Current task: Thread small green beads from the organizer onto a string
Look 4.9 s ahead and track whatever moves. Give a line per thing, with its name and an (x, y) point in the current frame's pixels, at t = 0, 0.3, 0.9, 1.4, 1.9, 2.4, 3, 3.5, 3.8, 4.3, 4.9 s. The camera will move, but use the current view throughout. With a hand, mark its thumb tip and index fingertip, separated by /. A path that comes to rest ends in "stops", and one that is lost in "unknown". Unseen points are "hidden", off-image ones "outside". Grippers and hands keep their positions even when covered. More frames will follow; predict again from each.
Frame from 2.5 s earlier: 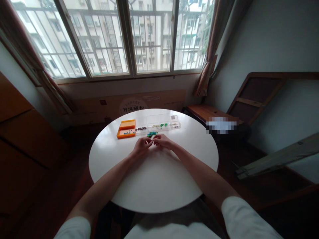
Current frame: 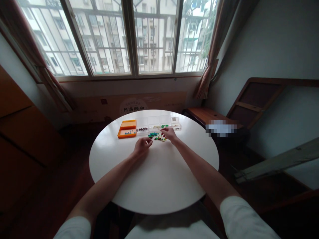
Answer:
right hand: (162, 132)/(160, 132) (161, 136)/(159, 137) (157, 141)/(156, 143) (156, 142)/(155, 143) (155, 141)/(154, 143) (155, 145)/(153, 146) stops

